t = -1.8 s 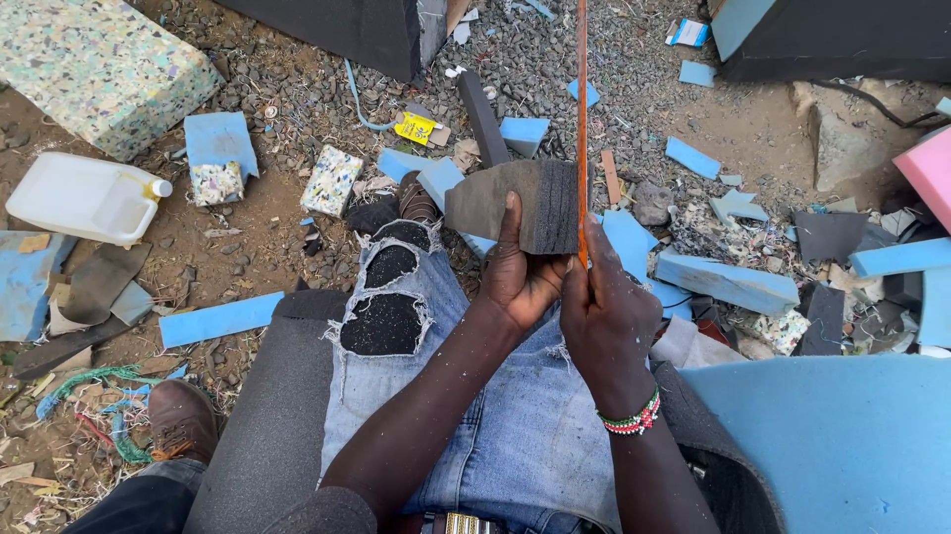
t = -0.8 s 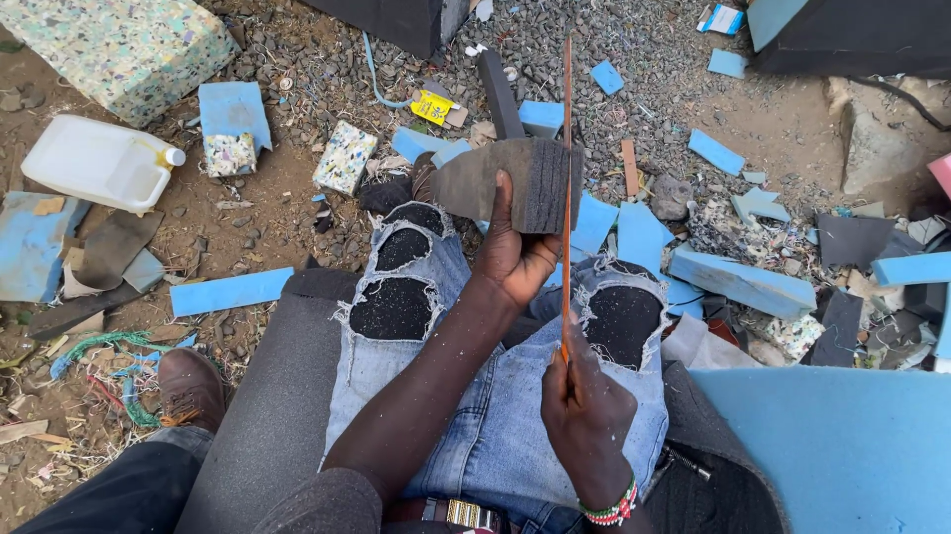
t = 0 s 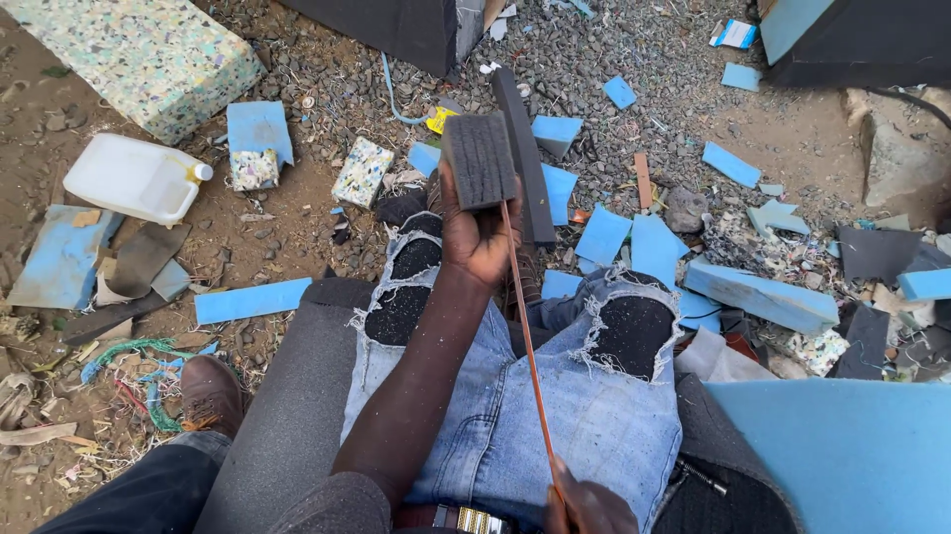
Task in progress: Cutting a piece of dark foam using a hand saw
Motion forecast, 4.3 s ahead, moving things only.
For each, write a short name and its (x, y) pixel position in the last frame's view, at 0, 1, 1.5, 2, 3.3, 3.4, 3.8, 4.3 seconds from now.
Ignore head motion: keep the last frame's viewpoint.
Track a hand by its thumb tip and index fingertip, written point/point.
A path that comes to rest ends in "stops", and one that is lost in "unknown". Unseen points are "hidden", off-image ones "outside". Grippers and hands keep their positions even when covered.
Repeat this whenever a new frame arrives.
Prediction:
long dark grey foam block: (480, 163) (528, 197) (518, 200) (514, 196) (526, 198) (523, 198) (515, 195) (477, 182)
orange hand saw blade: (528, 338) (596, 120) (588, 144) (580, 196) (591, 148) (595, 157) (572, 223) (580, 363)
left hand: (443, 172)/(479, 157) (521, 184)/(561, 201) (515, 186)/(551, 198) (505, 194)/(544, 189) (524, 183)/(560, 198) (523, 187)/(557, 200) (503, 192)/(546, 189) (471, 180)/(511, 179)
right hand: (551, 494)/(555, 453) (595, 270)/(601, 237) (583, 292)/(588, 253) (570, 352)/(582, 320) (597, 293)/(592, 291) (592, 304)/(589, 301) (564, 369)/(567, 363) (576, 506)/(570, 511)

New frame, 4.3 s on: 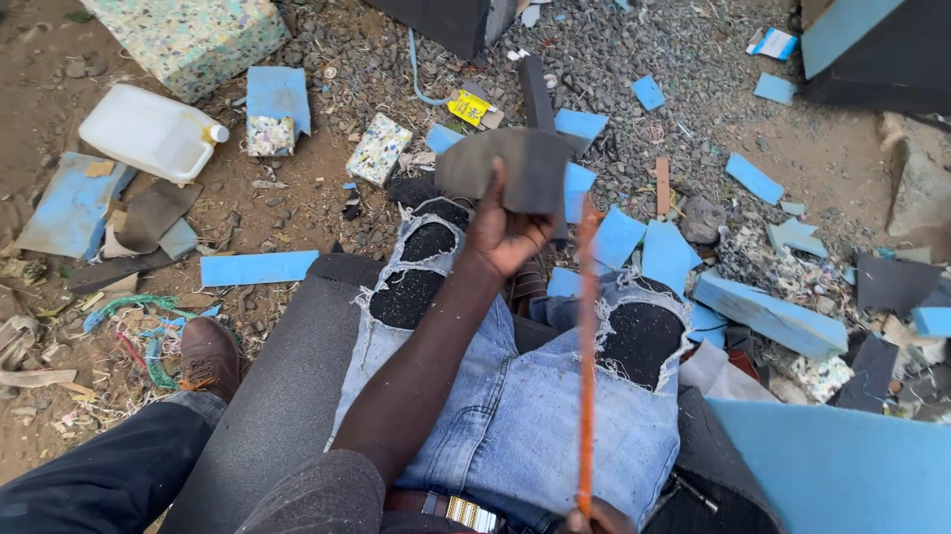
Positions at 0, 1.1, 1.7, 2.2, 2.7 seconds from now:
long dark grey foam block: (502, 169) (550, 189) (500, 183) (541, 206) (550, 211)
orange hand saw blade: (587, 363) (543, 195) (591, 178) (571, 84) (571, 10)
left hand: (498, 167)/(537, 169) (481, 189)/(540, 167) (453, 142)/(500, 139) (511, 159)/(547, 168) (531, 151)/(556, 172)
right hand: (570, 505)/(563, 509) (580, 341)/(582, 331) (582, 328)/(581, 333) (570, 231)/(581, 195) (567, 149)/(576, 97)

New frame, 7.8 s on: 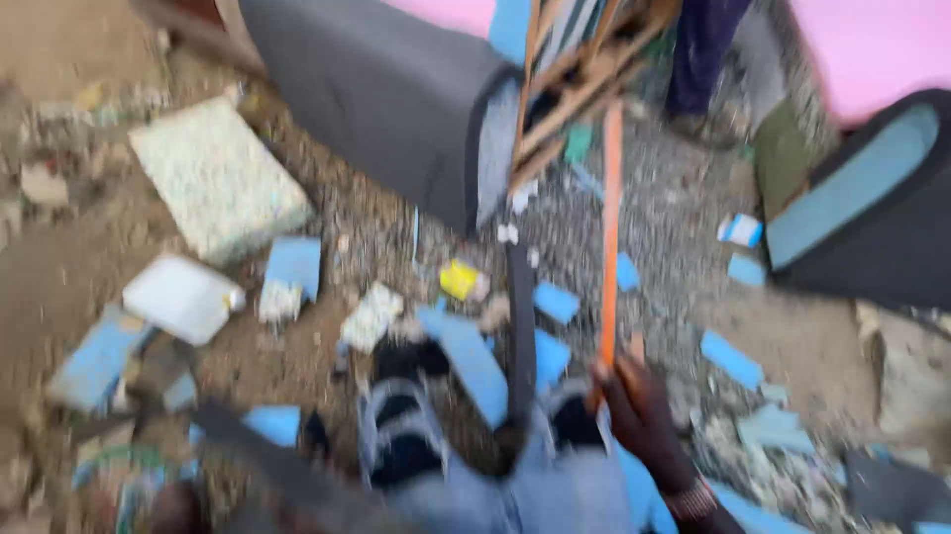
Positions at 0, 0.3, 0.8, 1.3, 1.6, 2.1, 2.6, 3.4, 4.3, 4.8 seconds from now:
long dark grey foam block: (312, 487) (447, 483) (435, 472) (426, 482) (429, 476) (430, 478) (438, 480) (438, 488) (439, 483) (444, 476)
orange hand saw blade: (611, 237) (510, 307) (409, 387) (354, 424) (315, 386) (309, 361) (332, 400) (303, 392) (332, 421) (353, 440)
left hand: (239, 520)/(283, 491) (368, 426)/(404, 405) (374, 425)/(407, 412) (318, 398)/(361, 382) (319, 391)/(353, 382) (325, 385)/(346, 370) (312, 390)/(336, 367) (304, 387)/(320, 377) (308, 387)/(321, 372) (306, 393)/(324, 363)
right hand: (596, 368)/(588, 392) (527, 443)/(519, 456) (466, 494)/(452, 465) (418, 497)/(392, 468) (382, 441)/(356, 418) (367, 408)/(346, 386) (394, 448)/(368, 426) (362, 426)/(339, 407) (405, 463)/(377, 445) (427, 494)/(402, 467)

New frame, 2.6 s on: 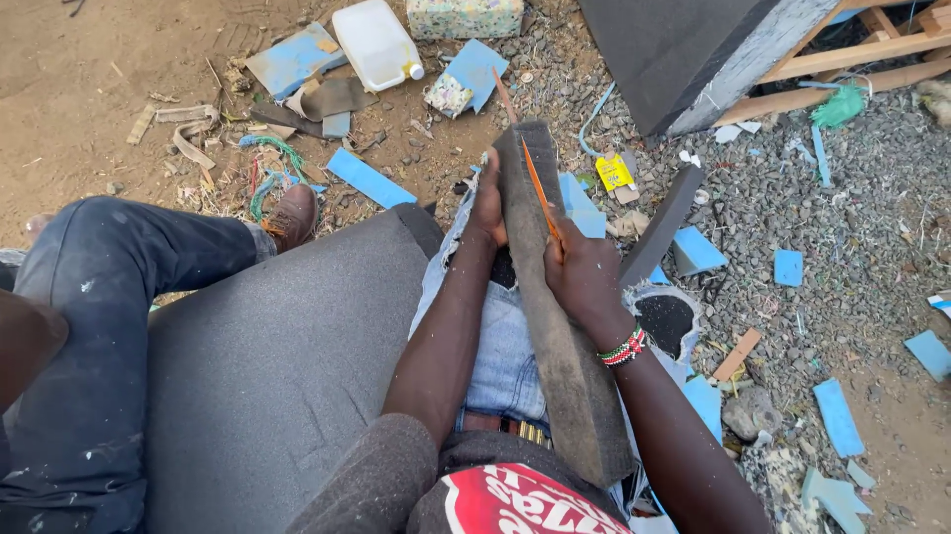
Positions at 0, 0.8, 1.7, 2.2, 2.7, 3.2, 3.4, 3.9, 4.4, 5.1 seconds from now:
long dark grey foam block: (556, 301) (553, 306) (552, 306) (553, 306) (549, 302) (537, 268) (540, 268) (546, 273) (547, 275) (532, 248)
orange hand saw blade: (529, 160) (505, 140) (521, 178) (530, 205) (537, 229) (516, 182) (516, 165) (522, 182) (541, 225) (529, 203)
left hand: (502, 151)/(526, 148) (497, 144)/(510, 146) (498, 147)/(509, 145) (491, 153)/(505, 145) (487, 152)/(509, 149) (494, 146)/(513, 149) (496, 150)/(504, 147) (501, 156)/(503, 147) (504, 158)/(505, 148) (492, 156)/(519, 159)
right hand: (553, 239)/(544, 205) (534, 205)/(523, 176) (557, 257)/(545, 225) (565, 292)/(557, 257) (566, 308)/(557, 273) (542, 244)/(530, 216) (542, 229)/(531, 206) (559, 261)/(543, 229) (571, 296)/(556, 262) (560, 277)/(547, 245)

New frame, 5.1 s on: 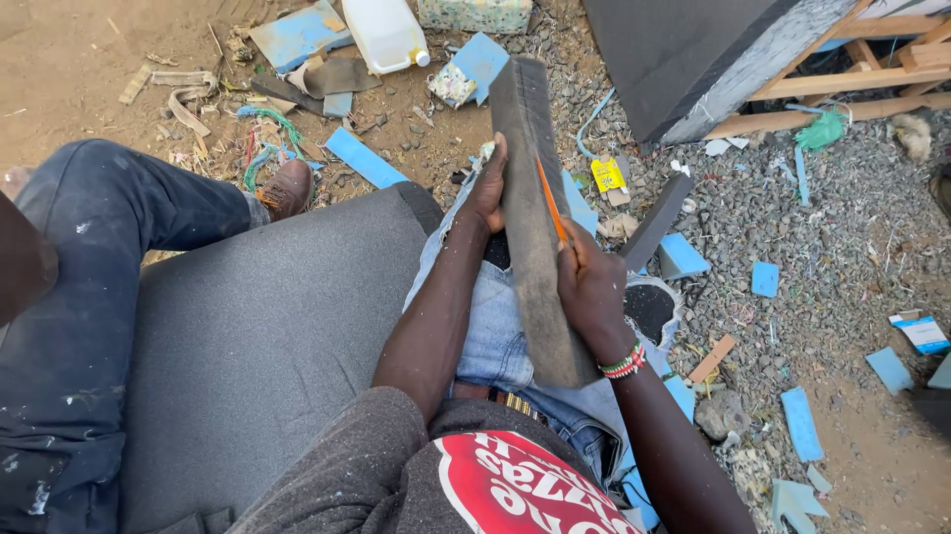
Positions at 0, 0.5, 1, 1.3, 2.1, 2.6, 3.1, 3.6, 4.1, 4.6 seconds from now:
long dark grey foam block: (535, 223) (490, 211) (493, 219) (490, 224) (489, 229) (493, 180) (489, 191) (491, 195) (483, 172) (482, 176)
orange hand saw blade: (541, 171) (489, 166) (493, 185) (492, 190) (499, 225) (498, 185) (497, 198) (503, 218) (500, 204) (496, 207)
left hand: (505, 128)/(528, 135) (453, 131)/(457, 139) (510, 138)/(482, 87) (500, 143)/(474, 90) (496, 139)/(462, 97) (513, 125)/(481, 81) (505, 140)/(470, 91) (503, 143)/(468, 95) (510, 122)/(473, 79) (517, 150)/(471, 103)
right hand: (564, 245)/(555, 213) (513, 226)/(501, 197) (506, 232)/(498, 200) (510, 239)/(498, 206) (518, 282)/(510, 249) (514, 237)/(505, 204) (516, 244)/(506, 210) (524, 276)/(515, 245) (518, 257)/(511, 226) (517, 261)/(508, 230)

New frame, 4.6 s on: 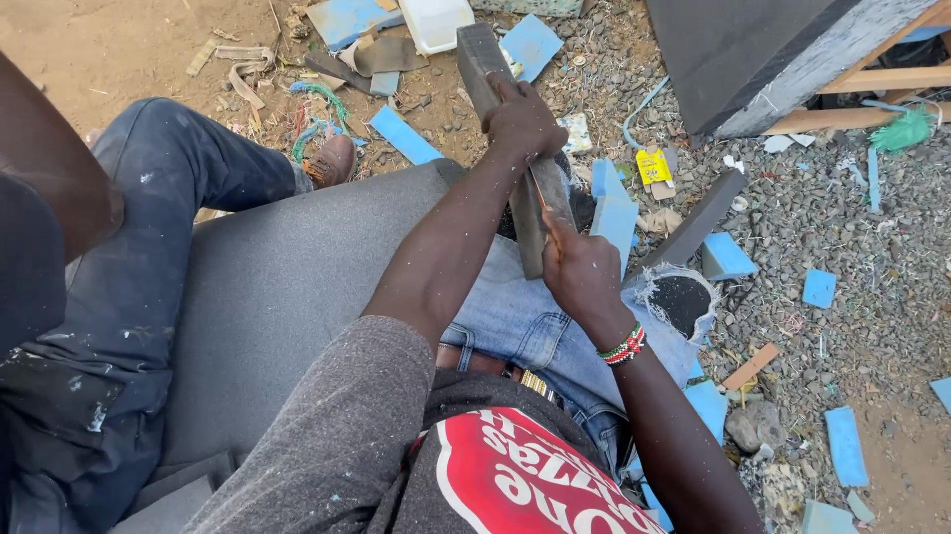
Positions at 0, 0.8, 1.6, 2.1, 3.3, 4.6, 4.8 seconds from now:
long dark grey foam block: (523, 156) (524, 161) (526, 160) (527, 162) (523, 154) (570, 195) (571, 207)
orange hand saw blade: (535, 185) (549, 222) (559, 246) (572, 283) (686, 296) (594, 123) (597, 89)
left hand: (562, 131)/(518, 80) (557, 134)/(518, 82) (554, 131)/(517, 81) (550, 127)/(509, 85) (521, 107)/(491, 126) (550, 113)/(571, 136) (546, 98)/(577, 130)
right hand: (552, 242)/(545, 210) (569, 290)/(565, 257) (590, 335)/(585, 299) (606, 380)/(600, 343) (727, 412)/(726, 389) (600, 229)/(589, 226) (610, 210)/(601, 208)

